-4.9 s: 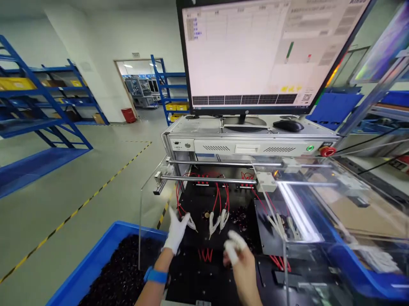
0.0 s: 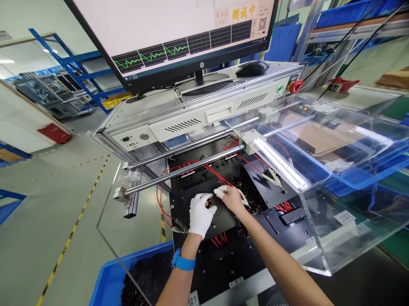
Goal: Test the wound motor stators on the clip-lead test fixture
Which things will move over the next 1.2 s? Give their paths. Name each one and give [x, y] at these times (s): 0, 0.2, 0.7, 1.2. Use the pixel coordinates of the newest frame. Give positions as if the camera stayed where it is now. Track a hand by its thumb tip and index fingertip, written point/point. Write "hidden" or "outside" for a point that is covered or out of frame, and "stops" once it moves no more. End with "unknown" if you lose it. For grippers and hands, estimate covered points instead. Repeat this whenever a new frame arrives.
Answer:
white test clip with red leads: [220, 193] [221, 193] [212, 195] [209, 196]
left hand: [212, 207]/[212, 196] [212, 207]/[213, 195] [212, 207]/[199, 187] [212, 207]/[199, 189]
right hand: [216, 190]/[216, 193] [219, 193]/[215, 190] [210, 195]/[208, 196] [209, 197]/[209, 201]

